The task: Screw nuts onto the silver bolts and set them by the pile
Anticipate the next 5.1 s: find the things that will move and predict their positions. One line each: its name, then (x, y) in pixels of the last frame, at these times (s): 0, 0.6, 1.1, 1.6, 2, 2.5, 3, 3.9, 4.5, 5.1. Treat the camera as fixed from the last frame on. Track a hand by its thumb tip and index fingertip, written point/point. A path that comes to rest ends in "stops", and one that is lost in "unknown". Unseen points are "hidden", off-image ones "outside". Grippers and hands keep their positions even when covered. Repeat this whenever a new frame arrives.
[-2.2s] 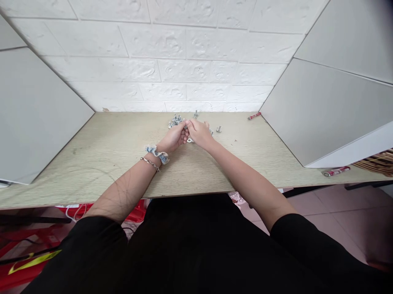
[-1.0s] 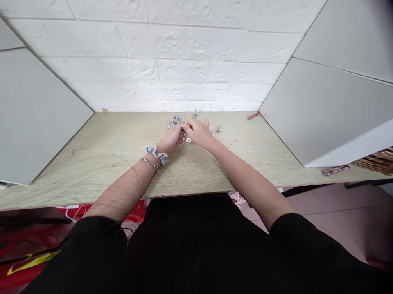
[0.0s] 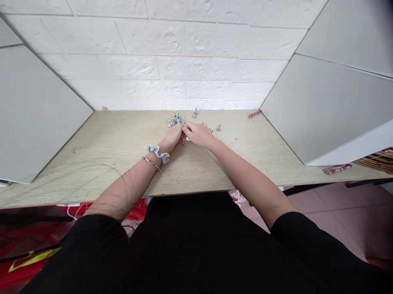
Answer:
left hand: (185, 126)/(186, 132) (186, 127)/(187, 132) (186, 120)/(188, 129) (186, 121)/(188, 128) (184, 120)/(187, 127) (185, 118)/(187, 128) (184, 119)/(184, 126) (188, 122)/(189, 134) stops
right hand: (183, 127)/(185, 134) (183, 127)/(184, 134) (185, 119)/(188, 131) (183, 120)/(190, 130) (188, 130)/(183, 123) (182, 117)/(191, 134) (185, 117)/(189, 124) (184, 117)/(191, 136) (183, 118)/(189, 133) (187, 116)/(192, 135)

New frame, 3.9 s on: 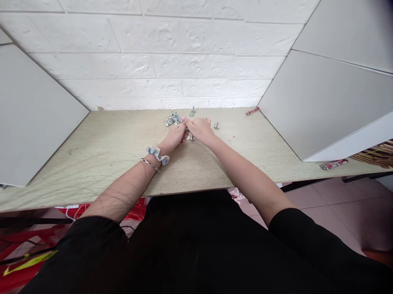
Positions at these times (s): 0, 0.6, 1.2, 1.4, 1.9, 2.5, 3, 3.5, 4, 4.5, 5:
right hand: (181, 116)/(189, 135) (180, 117)/(187, 132) (184, 115)/(190, 134) (184, 116)/(190, 134) (181, 117)/(187, 128) (183, 118)/(188, 132) (181, 123)/(184, 128) (187, 125)/(178, 119) (180, 120)/(185, 132) (185, 125)/(184, 127) (181, 120)/(186, 132)

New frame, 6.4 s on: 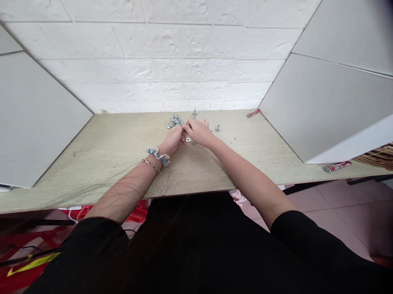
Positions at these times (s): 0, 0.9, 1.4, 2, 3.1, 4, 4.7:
left hand: (187, 126)/(187, 131) (191, 123)/(191, 127) (196, 130)/(191, 130) (191, 128)/(189, 128) (187, 126)/(189, 128) (187, 127)/(189, 132) (188, 131)/(191, 134)
right hand: (183, 125)/(186, 130) (189, 120)/(192, 127) (188, 120)/(192, 127) (187, 122)/(188, 127) (188, 128)/(183, 128) (187, 131)/(183, 131) (187, 136)/(184, 132)

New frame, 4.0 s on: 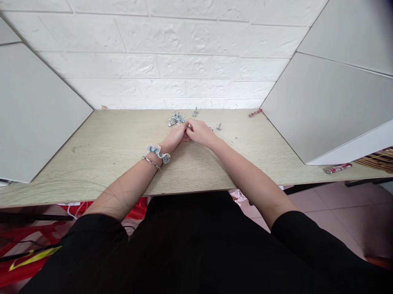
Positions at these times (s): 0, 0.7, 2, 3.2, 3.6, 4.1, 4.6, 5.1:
silver bolt: (188, 127) hidden (188, 137) (190, 134) (190, 134) (189, 123) (190, 122) (188, 120)
left hand: (188, 125)/(190, 130) (189, 129)/(192, 132) (184, 128)/(187, 130) (191, 138)/(190, 137) (190, 136)/(192, 135) (188, 122)/(193, 123) (193, 121)/(193, 122) (187, 117)/(188, 121)
right hand: (188, 129)/(184, 129) (188, 134)/(185, 130) (194, 131)/(192, 137) (195, 138)/(194, 140) (192, 139)/(193, 137) (190, 123)/(192, 130) (191, 115)/(194, 127) (194, 124)/(188, 118)

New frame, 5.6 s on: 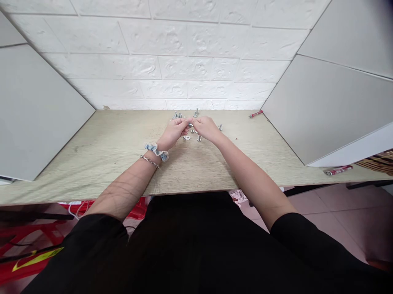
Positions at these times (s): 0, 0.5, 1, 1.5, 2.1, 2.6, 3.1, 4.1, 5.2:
silver bolt: (190, 126) (188, 123) (190, 123) (187, 120) (187, 121) (187, 118) (188, 119) (187, 122) (185, 126)
small silver nut: (192, 126) (189, 123) (192, 123) (189, 120) (189, 121) (189, 118) (189, 119) (189, 122) hidden
left hand: (191, 120)/(190, 126) (188, 118)/(185, 126) (189, 117)/(188, 123) (186, 115)/(186, 122) (186, 115)/(186, 122) (187, 114)/(186, 121) (187, 115)/(186, 122) (186, 118)/(186, 123) (188, 127)/(194, 127)
right hand: (189, 118)/(196, 130) (189, 120)/(189, 126) (190, 114)/(193, 129) (191, 122)/(190, 119) (189, 116)/(191, 127) (187, 121)/(188, 118) (188, 123)/(188, 123) (187, 124)/(189, 124) (190, 128)/(192, 132)

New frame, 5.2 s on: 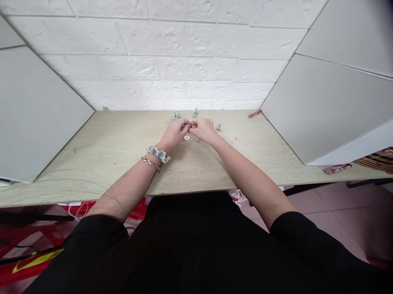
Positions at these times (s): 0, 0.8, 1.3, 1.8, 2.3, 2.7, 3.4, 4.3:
left hand: (187, 127)/(193, 127) (178, 128)/(183, 129) (176, 133)/(183, 133) (182, 129)/(189, 128) (185, 132)/(191, 132) (185, 134)/(190, 134) (187, 137)/(191, 136) (187, 138)/(190, 136)

